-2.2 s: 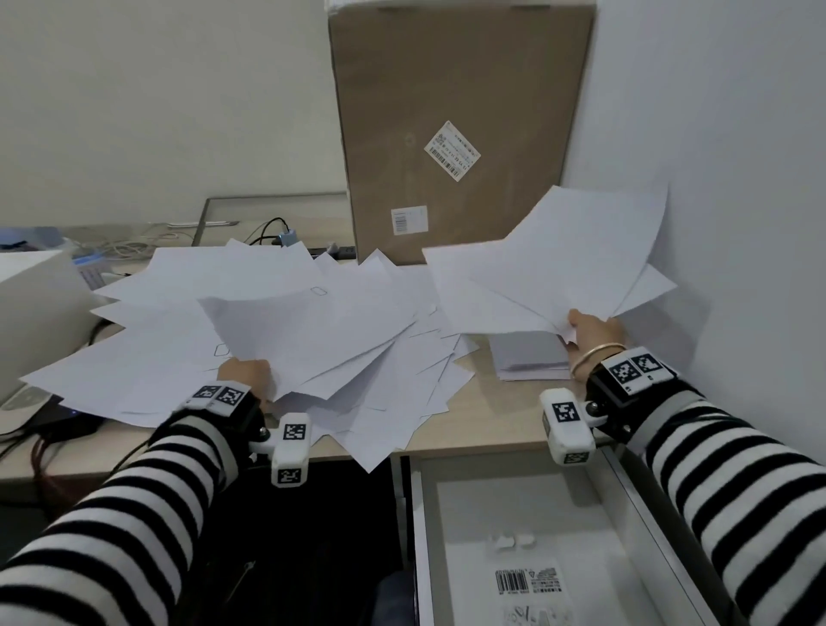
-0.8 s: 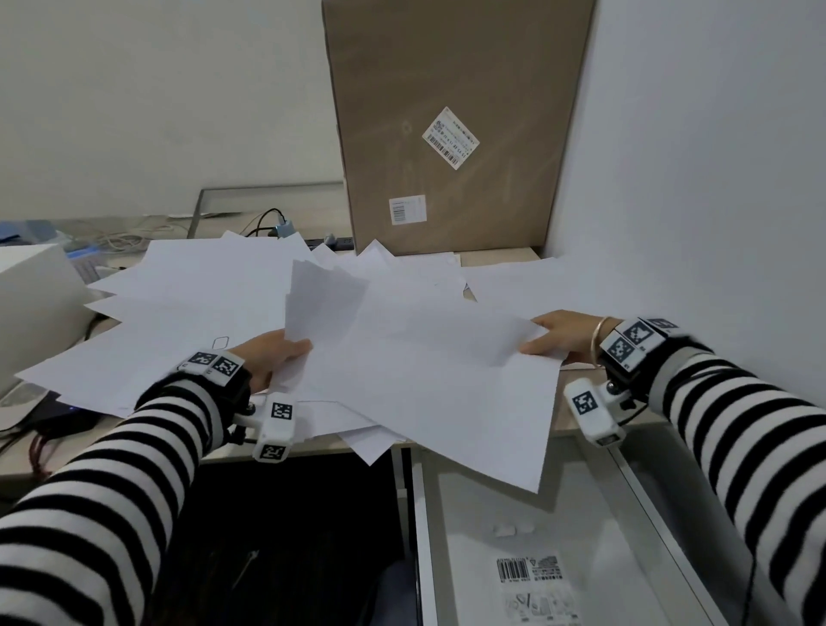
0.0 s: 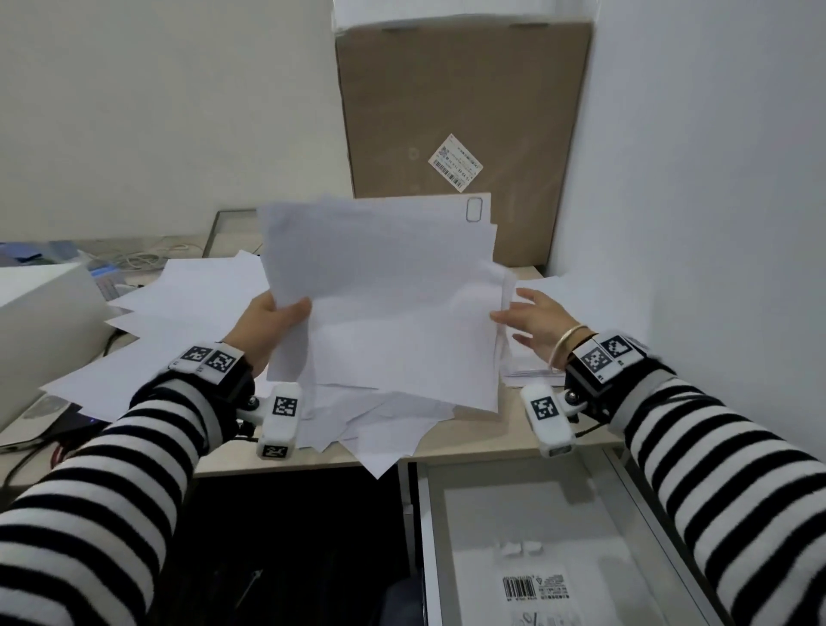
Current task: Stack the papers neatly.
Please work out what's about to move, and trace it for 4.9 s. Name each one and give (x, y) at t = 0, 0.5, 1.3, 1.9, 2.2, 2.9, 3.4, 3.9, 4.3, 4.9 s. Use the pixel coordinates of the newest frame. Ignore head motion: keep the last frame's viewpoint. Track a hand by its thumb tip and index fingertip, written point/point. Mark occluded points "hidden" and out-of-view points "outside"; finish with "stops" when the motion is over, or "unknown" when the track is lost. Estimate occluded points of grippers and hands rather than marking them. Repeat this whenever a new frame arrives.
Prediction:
small bunch of white paper sheets: (387, 303) (404, 305) (408, 323) (407, 330) (413, 371) (428, 384) (401, 368) (432, 368) (421, 363) (400, 332)
left hand: (310, 301)/(317, 296) (350, 319)/(341, 298) (350, 321)/(347, 305) (348, 346)/(345, 342) (346, 371)/(345, 363) (361, 395)/(357, 388) (331, 379)/(326, 378) (327, 339)/(331, 365) (344, 373)/(339, 375) (328, 332)/(332, 336)
right hand: (491, 315)/(513, 293) (476, 312)/(477, 301) (482, 322)/(484, 312) (491, 320)/(487, 317) (513, 292)/(513, 290) (573, 276)/(573, 280) (616, 276)/(615, 277) (550, 317)/(556, 325) (521, 302)/(516, 313) (489, 329)/(483, 319)

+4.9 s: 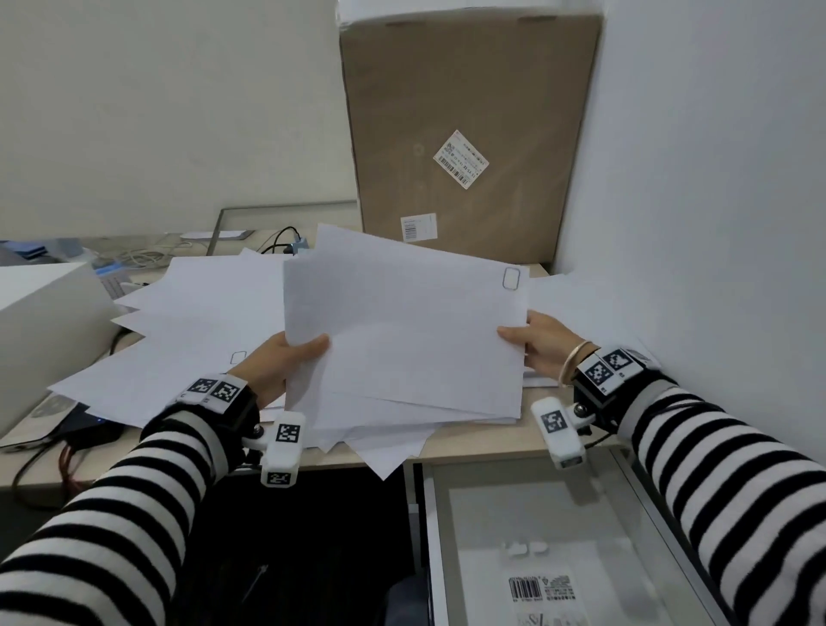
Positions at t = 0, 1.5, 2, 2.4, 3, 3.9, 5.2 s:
small bunch of white paper sheets: (407, 333) (478, 294) (552, 308) (559, 263) (564, 326) stops
fanned bunch of white paper sheets: (385, 445) (385, 445) (385, 445) (385, 445) (385, 445) (385, 445) (391, 368)
left hand: (334, 333)/(338, 337) (366, 289)/(347, 283) (505, 315)/(519, 313) (508, 267)/(514, 224) (524, 332)/(493, 320) (440, 325)/(440, 325) (375, 499)/(396, 409)
right hand: (496, 329)/(490, 319) (545, 306)/(543, 303) (586, 344)/(564, 311) (628, 301)/(588, 327) (620, 339)/(626, 345) (536, 354)/(532, 347) (456, 373)/(460, 370)

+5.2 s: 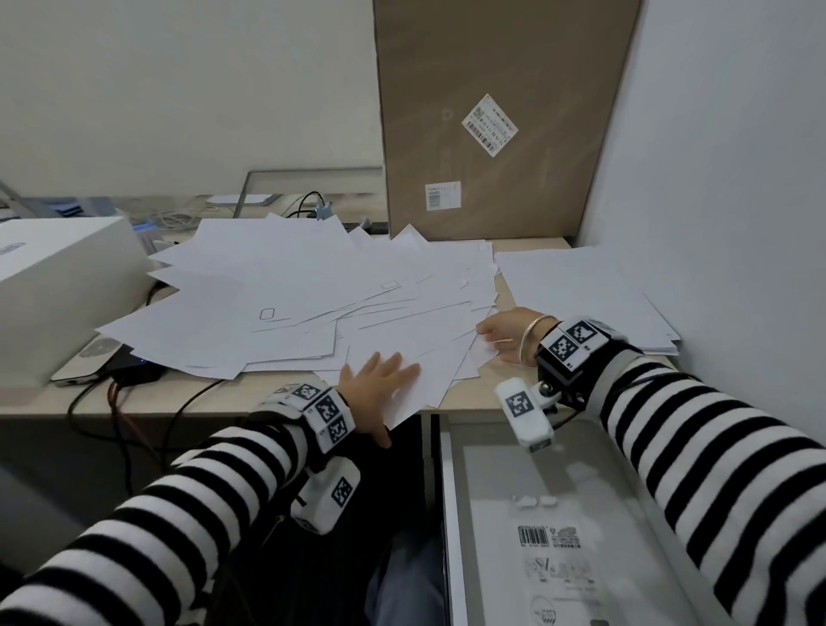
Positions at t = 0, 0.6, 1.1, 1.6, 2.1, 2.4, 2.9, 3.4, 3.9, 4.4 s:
fanned bunch of white paper sheets: (419, 316) (429, 290) (425, 301) (422, 292) (435, 294) (431, 283) (459, 305) (482, 290) (521, 251) (611, 196)
left hand: (395, 445)/(417, 365) (389, 316)/(385, 336) (395, 365)/(398, 342) (371, 353)/(369, 339) (396, 359)/(403, 323) (385, 350)/(389, 323) (394, 342)/(395, 316) (443, 331)/(438, 315) (434, 331)/(431, 305) (436, 319)/(424, 307)
right hand: (477, 333)/(481, 332) (481, 288)/(466, 334) (455, 337)/(455, 330) (469, 308)/(467, 303) (463, 317)/(468, 315) (479, 290)/(481, 283) (524, 294)/(522, 298) (542, 305)/(543, 296) (586, 263)/(596, 275) (679, 224)/(693, 229)

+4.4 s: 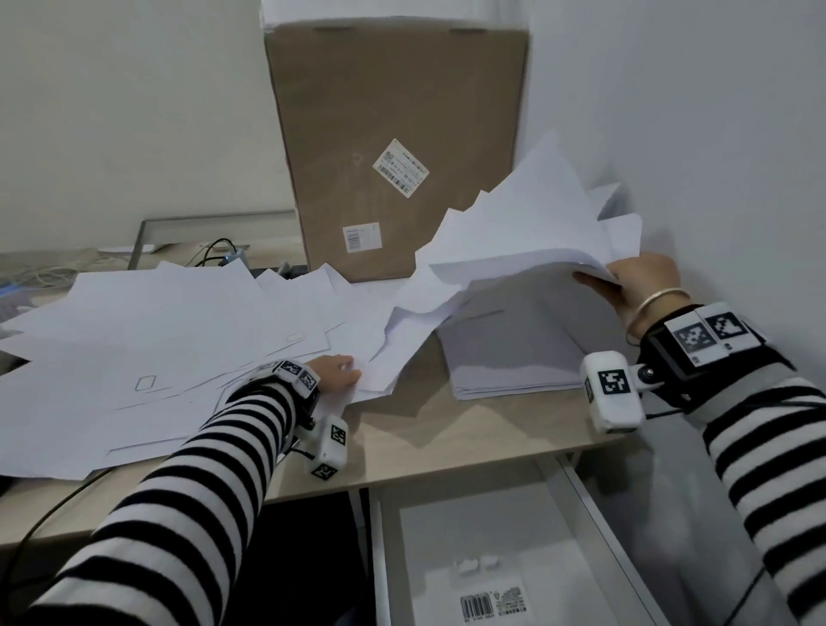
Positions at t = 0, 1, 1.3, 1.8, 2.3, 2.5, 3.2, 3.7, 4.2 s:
fanned bunch of white paper sheets: (510, 245) (391, 344) (383, 335) (375, 339) (382, 336) (385, 343) (355, 319) (372, 342) (354, 314)
left hand: (358, 373)/(347, 359) (336, 382)/(334, 374) (326, 373)/(331, 366) (304, 375)/(302, 366) (293, 361)/(303, 349) (303, 366)/(311, 351) (296, 337)/(292, 342) (335, 341)/(341, 360) (297, 359)/(299, 353)
right hand: (573, 272)/(587, 274) (456, 371)/(450, 368) (468, 369)/(457, 359) (456, 356)/(454, 351) (492, 309)/(510, 311) (493, 314)/(503, 315) (458, 314)/(450, 311) (419, 380)/(413, 381) (455, 335)/(475, 335)

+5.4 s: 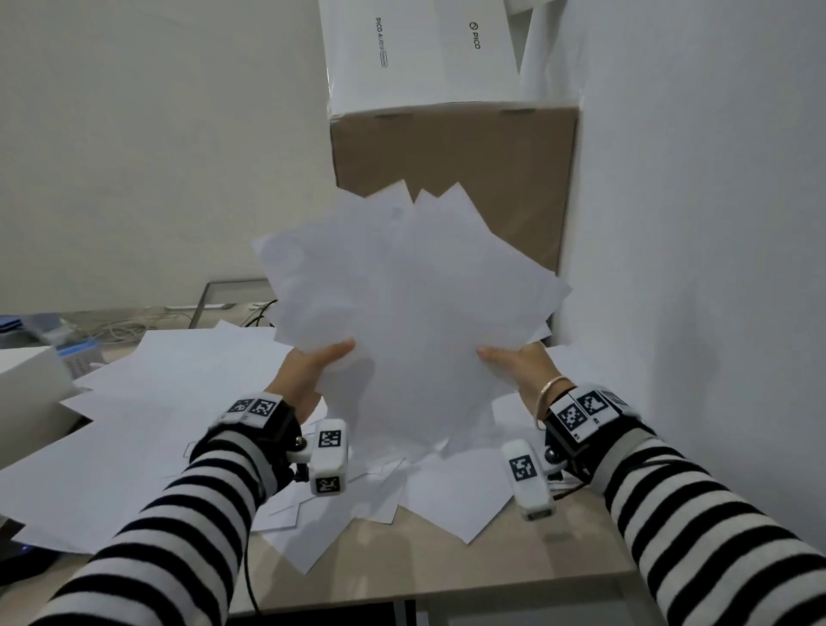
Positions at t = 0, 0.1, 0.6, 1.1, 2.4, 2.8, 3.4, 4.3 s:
fanned bunch of white paper sheets: (410, 320) (409, 333) (414, 325) (423, 342) (399, 336) (366, 398) (420, 367) (350, 404)
left hand: (352, 342)/(351, 333) (355, 358)/(355, 346) (341, 329)/(350, 321) (344, 347)/(320, 348) (358, 342)/(351, 340) (306, 392)/(297, 398) (365, 385)/(362, 387) (308, 412)/(292, 418)
right hand: (471, 346)/(480, 346) (472, 359)/(478, 362) (476, 325)/(494, 339) (495, 341)/(497, 338) (505, 399)/(516, 398) (492, 418)/(508, 412) (502, 380)/(499, 373) (553, 362)/(550, 368)

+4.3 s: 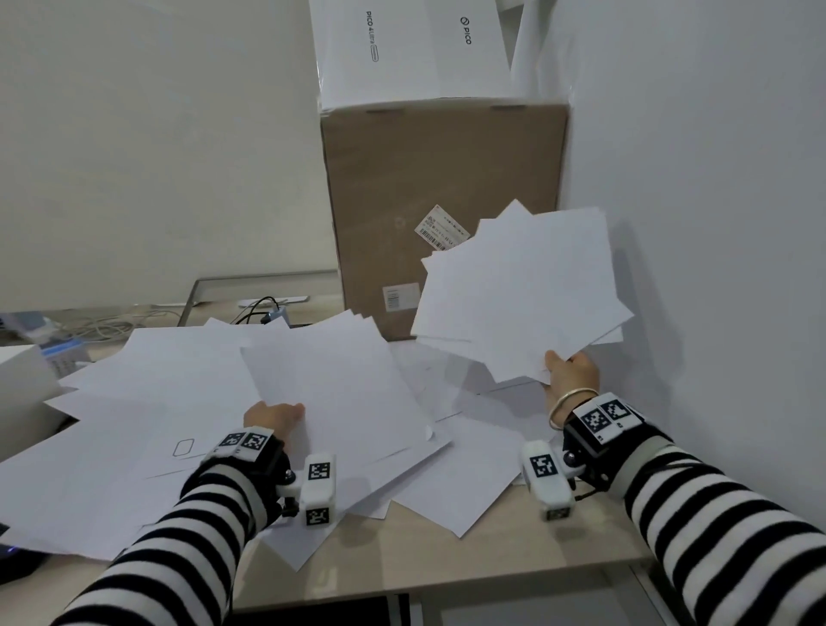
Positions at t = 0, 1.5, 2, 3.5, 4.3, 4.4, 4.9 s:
fanned bunch of white paper sheets: (342, 400) (410, 400) (411, 407) (391, 396) (399, 383) (394, 384) (391, 413)
left hand: (300, 409)/(284, 415) (353, 398)/(361, 409) (308, 424)/(306, 428) (314, 393)/(318, 389) (290, 392)/(286, 404) (286, 395)/(281, 409) (311, 403)/(321, 424)
right hand: (544, 357)/(542, 363) (462, 418)/(462, 410) (515, 412)/(525, 418) (462, 391)/(481, 359) (481, 398)/(490, 401) (468, 409)/(473, 409) (459, 422)/(470, 410)

